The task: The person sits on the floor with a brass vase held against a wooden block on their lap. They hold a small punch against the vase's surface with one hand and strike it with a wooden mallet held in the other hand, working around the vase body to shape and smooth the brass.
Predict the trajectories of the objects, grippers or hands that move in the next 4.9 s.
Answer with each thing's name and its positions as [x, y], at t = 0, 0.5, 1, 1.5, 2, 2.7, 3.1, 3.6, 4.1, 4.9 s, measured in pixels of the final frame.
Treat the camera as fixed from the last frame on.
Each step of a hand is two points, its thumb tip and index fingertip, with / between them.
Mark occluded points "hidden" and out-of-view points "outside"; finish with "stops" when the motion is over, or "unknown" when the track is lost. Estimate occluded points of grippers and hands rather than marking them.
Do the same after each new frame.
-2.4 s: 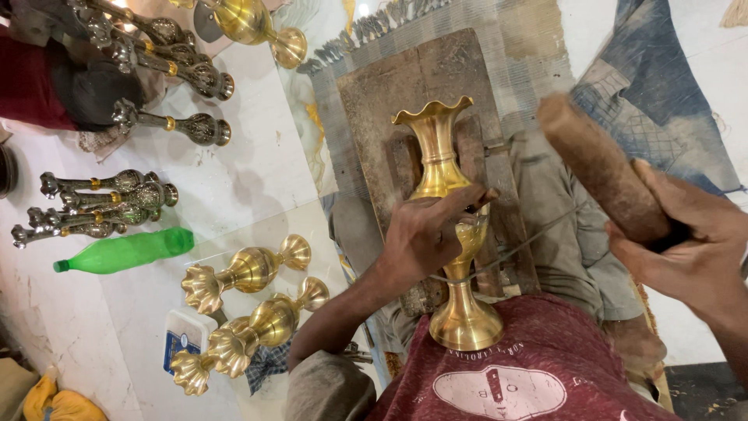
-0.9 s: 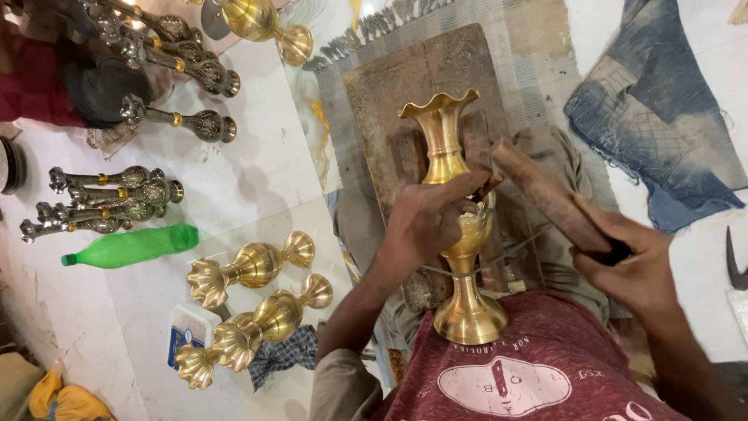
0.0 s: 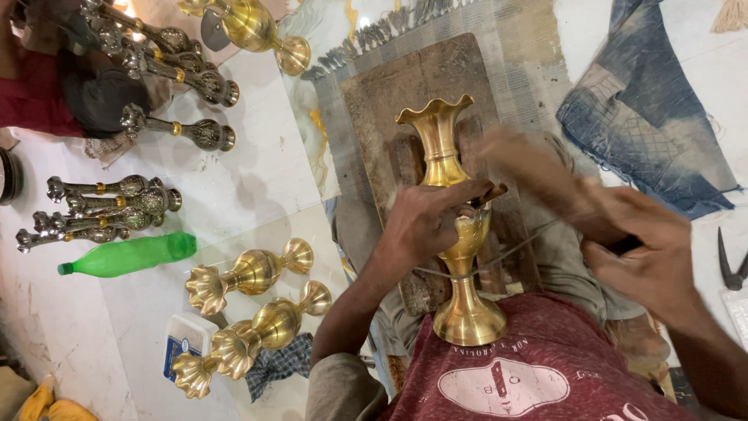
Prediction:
wooden mallet stick: [552, 192] [559, 163] [513, 168] [497, 162] [469, 183] [579, 231] [629, 218] [590, 218] [627, 235] [586, 252]
small metal punch: [491, 194] [483, 193] [471, 193] [453, 201] [473, 193] [501, 181] [511, 182] [511, 185] [508, 192] [507, 216]
left hand: [450, 211]/[484, 185] [457, 216]/[477, 181] [448, 225]/[459, 184] [449, 221]/[447, 196] [430, 214]/[419, 196] [480, 196]/[513, 162] [480, 193]/[520, 168] [478, 197]/[515, 171] [475, 200]/[516, 175] [485, 208]/[515, 208]
right hand: [592, 243]/[587, 186] [588, 229]/[576, 161] [579, 210]/[546, 144] [589, 193]/[520, 154] [545, 193]/[488, 154] [568, 270]/[577, 237] [587, 263]/[600, 230] [595, 267]/[614, 229] [584, 284]/[605, 237] [565, 283]/[598, 249]

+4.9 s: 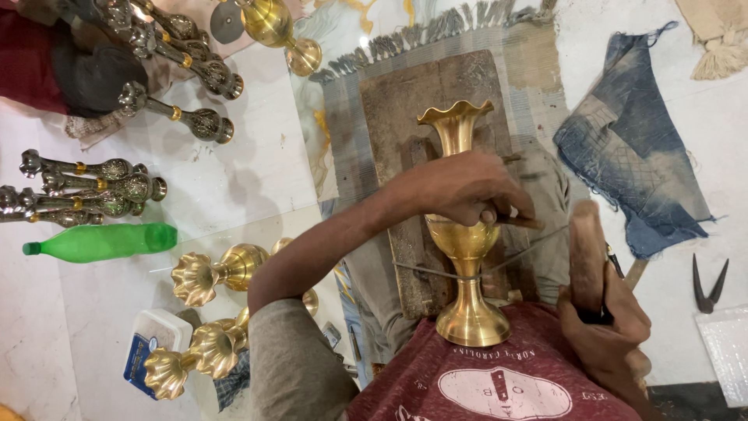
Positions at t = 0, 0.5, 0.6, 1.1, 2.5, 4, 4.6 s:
wooden mallet stick: [588, 262] [605, 268] [574, 258] [586, 229] [605, 289] [547, 208] [638, 185]
small metal punch: [519, 221] [517, 227] [517, 220] [501, 195] [511, 233] [481, 198] [497, 204]
left hand: [498, 213]/[528, 213] [492, 216]/[528, 217] [485, 214]/[527, 208] [466, 202]/[507, 180] [484, 226]/[520, 225] [469, 227]/[476, 186] [481, 230]/[495, 191]
right hand: [566, 291]/[600, 259] [569, 287]/[600, 253] [573, 285]/[604, 250] [574, 282]/[603, 227] [568, 290]/[585, 265] [564, 258]/[578, 207] [616, 254]/[619, 192]

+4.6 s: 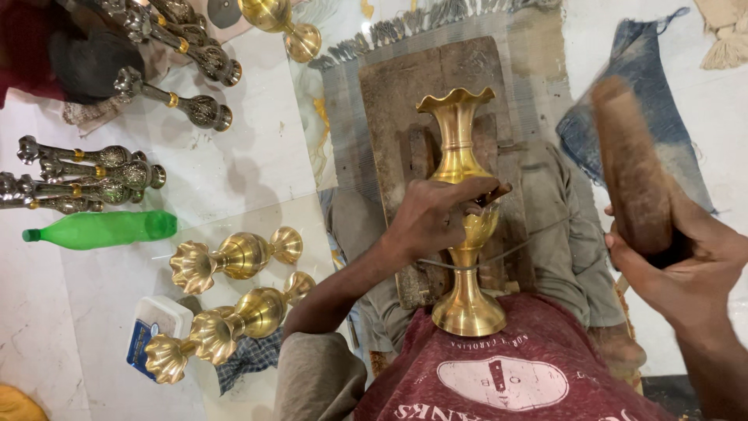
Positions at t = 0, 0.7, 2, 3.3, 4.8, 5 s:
wooden mallet stick: [637, 175] [579, 237] [570, 257] [566, 217] [538, 184] [532, 188]
small metal punch: [494, 194] [498, 212] [476, 221] [479, 200] [464, 200] [460, 207]
left hand: [478, 220]/[493, 180] [481, 226]/[506, 200] [456, 218]/[474, 205] [468, 219]/[490, 185] [447, 226]/[457, 191] [449, 225]/[457, 194]
right hand: [613, 245]/[618, 183] [589, 282]/[601, 244] [596, 301]/[608, 252] [601, 257]/[618, 200] [595, 229]/[557, 162] [606, 225]/[558, 162]

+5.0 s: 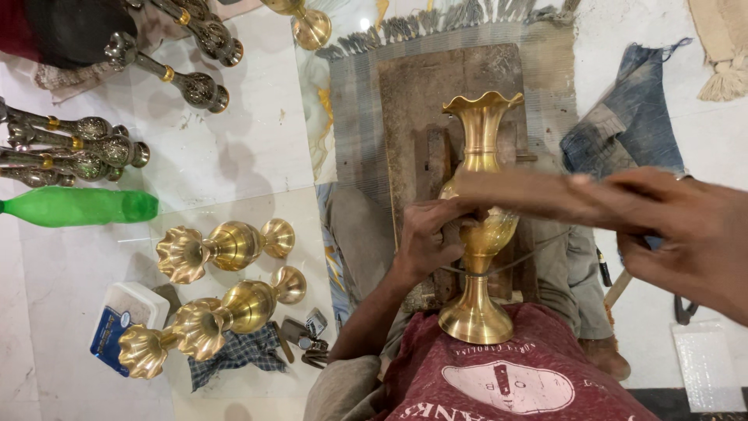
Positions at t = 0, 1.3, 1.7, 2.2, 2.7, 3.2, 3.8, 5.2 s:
wooden mallet stick: [555, 200] [564, 225] [611, 220] [600, 225] [595, 229] [580, 225] [589, 239] [523, 285]
small metal punch: [479, 213] [517, 198] [518, 200] [516, 201] [512, 205] [502, 206] [496, 212] [412, 188]
left hand: [465, 231]/[478, 199] [483, 204]/[517, 179] [484, 209]/[521, 181] [489, 222]/[520, 184] [492, 230]/[514, 187] [492, 236]/[507, 190] [484, 236]/[495, 196] [427, 201]/[419, 185]
right hand: [628, 242]/[587, 176] [558, 278]/[580, 225] [616, 270]/[641, 213] [617, 272]/[627, 211] [618, 276]/[627, 216] [623, 268]/[631, 212] [630, 276]/[633, 222] [549, 321]/[542, 272]

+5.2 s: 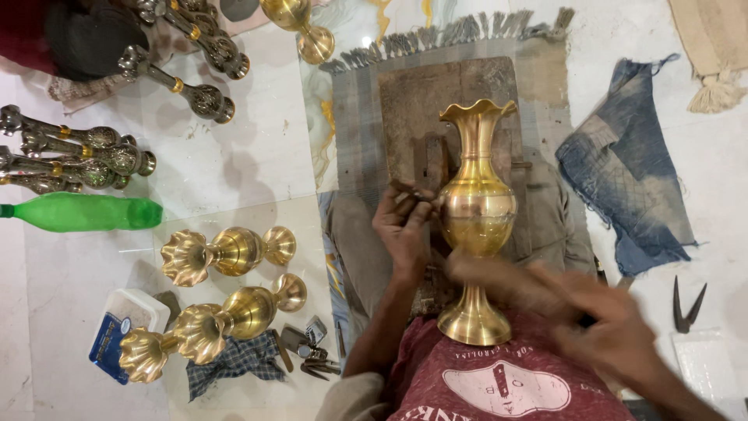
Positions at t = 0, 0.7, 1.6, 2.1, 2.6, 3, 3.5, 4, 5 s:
wooden mallet stick: [520, 288] [531, 275] [526, 163] [535, 152] [598, 185] [615, 157] [535, 125] [526, 142] [615, 204]
small metal punch: [411, 193] [457, 164] [469, 170] [482, 175] [507, 176] [494, 177] [461, 178] [453, 190] [487, 173]
left hand: [426, 206]/[418, 189] [470, 186]/[461, 156] [467, 191]/[465, 160] [480, 199]/[488, 154] [479, 200]/[514, 162] [480, 207]/[500, 158] [462, 196]/[460, 167] [454, 199]/[450, 173] [475, 205]/[492, 153]
right hand: [546, 323]/[539, 275] [525, 301]/[529, 280] [585, 205]/[558, 153] [616, 170]/[569, 119] [624, 233]/[619, 177] [648, 212]/[642, 149] [625, 138]/[560, 98] [607, 139]/[522, 107] [645, 255]/[631, 200]

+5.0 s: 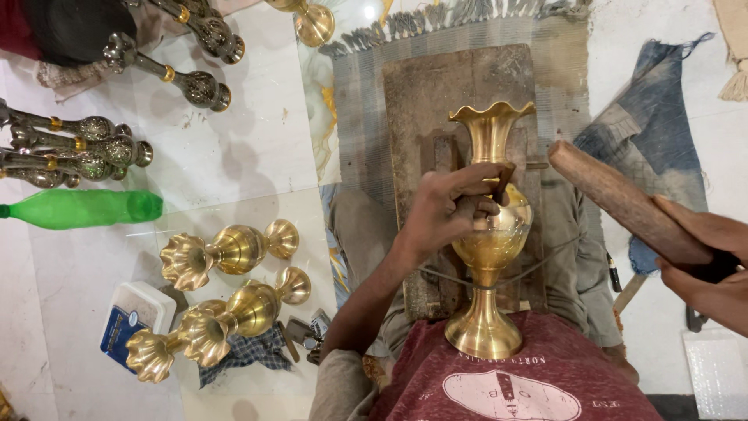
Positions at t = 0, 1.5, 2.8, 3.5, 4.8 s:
wooden mallet stick: [637, 210] [550, 113] [589, 161] [621, 193] [514, 135]
small metal punch: [501, 185] [479, 191] [486, 208] [498, 199] [463, 204]
left hand: [486, 217]/[507, 163] [472, 217]/[476, 186] [476, 217]/[485, 197] [482, 218]/[504, 183] [458, 221]/[466, 194]
right hand: [667, 266]/[654, 208] [632, 174]/[566, 117] [667, 209]/[629, 145] [644, 246]/[644, 186] [632, 157]/[540, 122]

